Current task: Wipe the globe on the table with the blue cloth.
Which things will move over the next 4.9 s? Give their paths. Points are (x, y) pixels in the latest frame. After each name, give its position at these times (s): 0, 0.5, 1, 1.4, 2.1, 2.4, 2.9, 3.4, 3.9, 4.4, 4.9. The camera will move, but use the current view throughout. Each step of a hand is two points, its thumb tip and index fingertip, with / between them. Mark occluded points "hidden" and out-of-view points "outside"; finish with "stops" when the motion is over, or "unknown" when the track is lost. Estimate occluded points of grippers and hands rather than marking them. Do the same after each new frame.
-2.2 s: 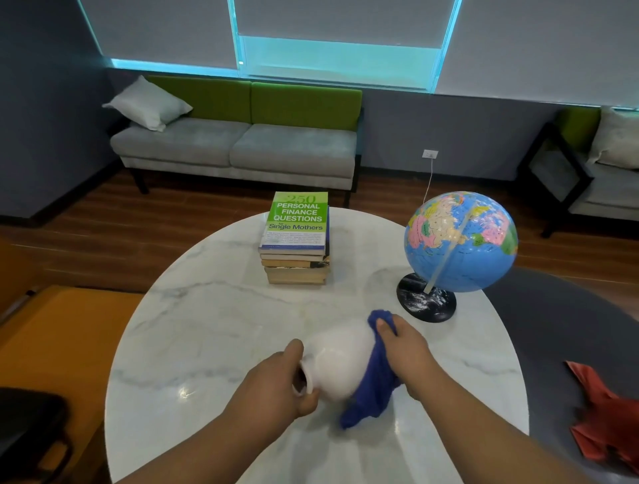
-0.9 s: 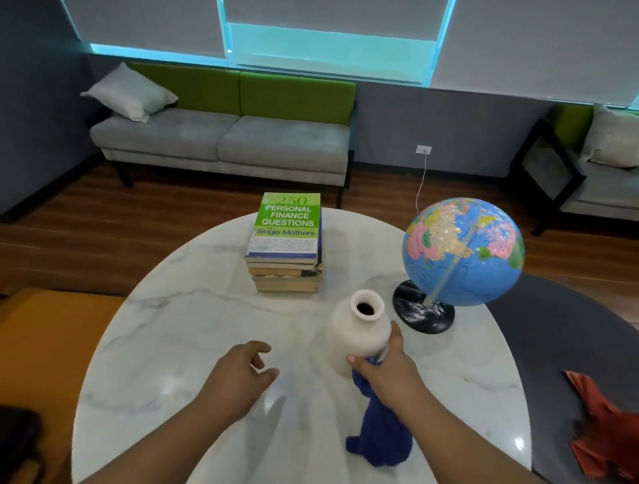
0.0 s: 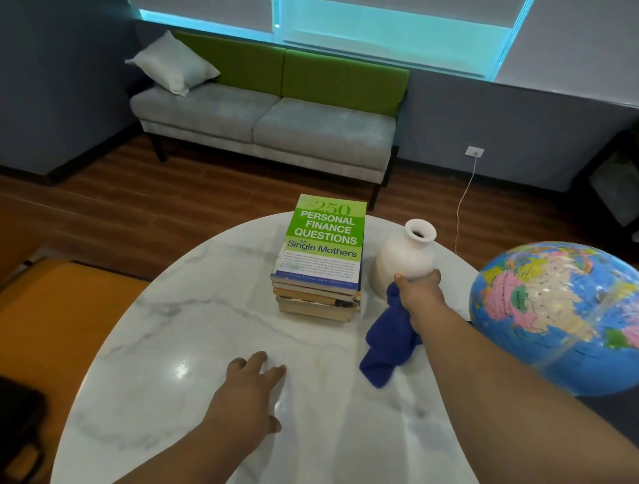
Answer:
blue cloth: (389, 339) (388, 382) outside outside outside outside outside outside outside outside outside
desk globe with black base: (559, 317) (559, 317) (559, 317) (562, 318) (435, 406) (393, 434) (383, 424) (384, 421) (385, 423) (383, 430) (384, 433)
left hand: (287, 416)/(289, 354) (288, 418)/(288, 356) (586, 323)/(554, 301) (579, 323)/(550, 312) (380, 425)/(380, 443) (338, 459)/(356, 451) (373, 420)/(375, 425) (369, 421)/(370, 426) (371, 424)/(368, 423) (372, 428)/(367, 428) (367, 426)/(367, 426)
right hand: (399, 273)/(430, 271) (388, 347)/(408, 327) (458, 437)/(465, 402) outside/(546, 448) outside outside (479, 440)/(455, 407) (515, 451)/(498, 422) (493, 440)/(469, 411) (453, 463)/(417, 431) (453, 475)/(406, 449)

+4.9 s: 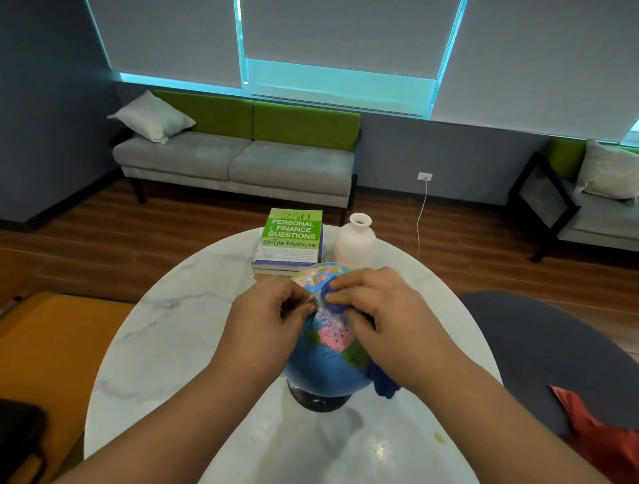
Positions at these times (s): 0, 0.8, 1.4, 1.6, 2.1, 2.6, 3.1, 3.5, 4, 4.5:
blue cloth: (382, 380) (380, 380) (386, 371) (379, 379) (371, 396) (369, 394) (376, 388) (420, 346) (389, 388) (397, 371)
left hand: (308, 303)/(307, 301) (306, 303)/(307, 302) (310, 309)/(311, 311) (309, 309)/(310, 311) (307, 310)/(308, 313) (310, 310)/(308, 312) (314, 309)/(313, 302) (315, 315)/(315, 310) (310, 315)/(315, 314) (314, 314)/(317, 316)
right hand: (346, 305)/(325, 302) (345, 302)/(321, 297) (380, 307)/(361, 290) (371, 317)/(352, 301) (344, 329)/(322, 316) (372, 326)/(354, 314) (385, 327)/(372, 311) (344, 348)/(318, 336) (344, 315)/(320, 304) (353, 296)/(332, 287)

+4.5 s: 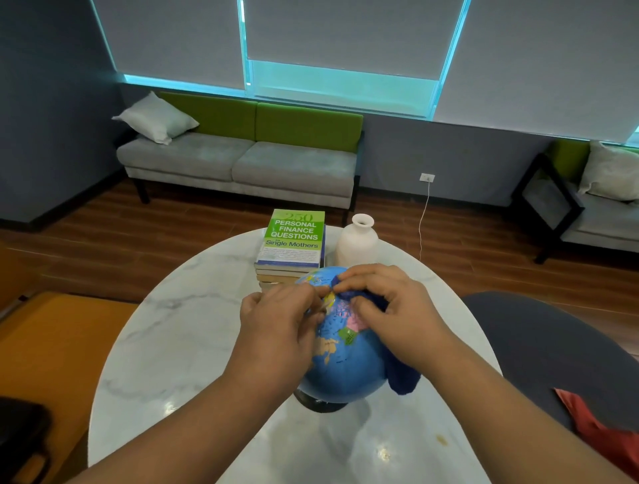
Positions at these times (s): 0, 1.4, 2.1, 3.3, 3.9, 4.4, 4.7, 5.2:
blue cloth: (400, 371) (397, 356) (422, 322) (395, 366) (396, 377) (402, 376) (373, 296) (393, 386)
right hand: (356, 296)/(335, 287) (399, 309)/(391, 291) (350, 332)/(326, 313) (383, 293)/(362, 280) (363, 309)/(340, 298) (396, 307)/(385, 302) (368, 296)/(346, 284) (363, 320)/(341, 312)

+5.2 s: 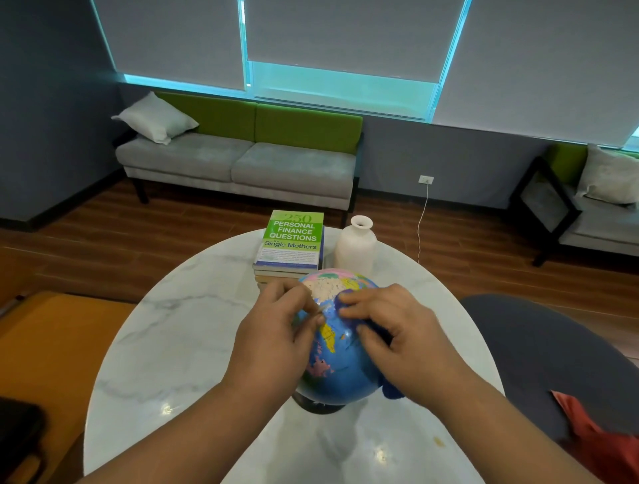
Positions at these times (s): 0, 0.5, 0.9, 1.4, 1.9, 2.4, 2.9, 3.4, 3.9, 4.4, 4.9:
blue cloth: (390, 388) (391, 390) (388, 397) (387, 392) (380, 414) (340, 418) (359, 377) (354, 379) (359, 393) (373, 369) (366, 346)
left hand: (320, 315)/(316, 316) (319, 319)/(315, 324) (316, 317)/(315, 322) (311, 318)/(307, 322) (316, 325)/(313, 332) (303, 323)/(308, 320) (303, 321)/(305, 322) (306, 317)/(305, 322) (322, 312)/(323, 313) (324, 313)/(320, 317) (322, 325)/(321, 326)
right hand: (361, 322)/(339, 313) (361, 331)/(337, 325) (359, 334)/(335, 327) (358, 320)/(338, 318) (354, 340)/(336, 332) (336, 348)/(321, 342) (364, 293)/(340, 284) (391, 320)/(377, 304) (373, 317)/(349, 302) (379, 284)/(358, 276) (378, 275)/(357, 269)

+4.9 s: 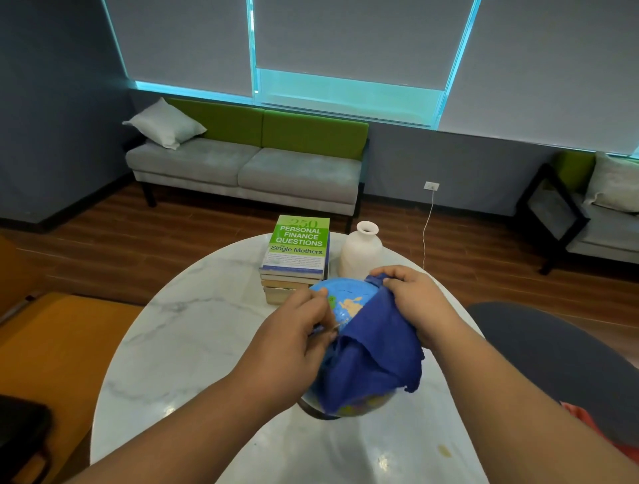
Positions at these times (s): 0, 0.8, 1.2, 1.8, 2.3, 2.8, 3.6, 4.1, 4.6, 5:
blue cloth: (372, 352) (375, 336) (324, 401) (370, 422) (369, 393) (357, 427) (346, 328) (418, 388) (424, 418) (407, 430)
left hand: (329, 330)/(328, 331) (325, 322)/(322, 322) (322, 319)/(320, 317) (323, 319)/(322, 322) (305, 337)/(307, 338) (308, 342)/(304, 343) (310, 342)/(301, 344) (303, 331)/(297, 320) (291, 362)/(281, 359) (299, 383)/(296, 391)
right hand: (385, 281)/(364, 274) (389, 290)/(372, 308) (346, 345)/(328, 307) (358, 350)/(340, 307) (394, 310)/(387, 283) (367, 364)/(343, 343) (364, 335)/(342, 311) (356, 395)/(333, 394) (437, 385)/(416, 357) (429, 386)/(414, 359)

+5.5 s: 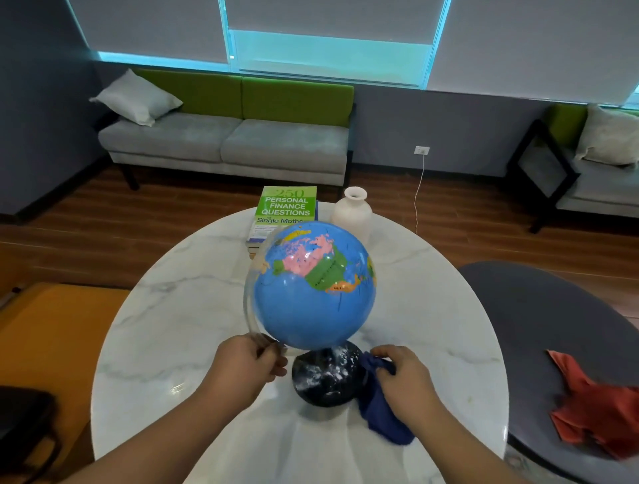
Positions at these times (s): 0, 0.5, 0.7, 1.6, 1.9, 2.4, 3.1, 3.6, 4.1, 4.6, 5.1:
blue cloth: (379, 407) (376, 422) (374, 423) (377, 425) (374, 424) (382, 419) (374, 422) (378, 419) (371, 425) (374, 426) (389, 421)
desk globe with black base: (313, 285) (307, 286) (316, 287) (321, 287) (321, 288) (321, 287) (327, 291) (318, 283) (322, 285) (329, 287) (328, 291)
left hand: (277, 344)/(282, 355) (276, 346)/(281, 355) (283, 346)/(286, 355) (288, 346)/(292, 356) (288, 344)/(291, 356) (288, 346)/(294, 355) stops
right hand: (381, 367)/(367, 354) (365, 377)/(344, 367) (363, 376)/(340, 368) (361, 375)/(340, 366) (365, 382)/(343, 372) (368, 382)/(353, 363) (369, 388)/(348, 379) (371, 393)/(355, 389) (360, 401)/(341, 385) (359, 397)/(344, 387) (375, 387)/(366, 368)

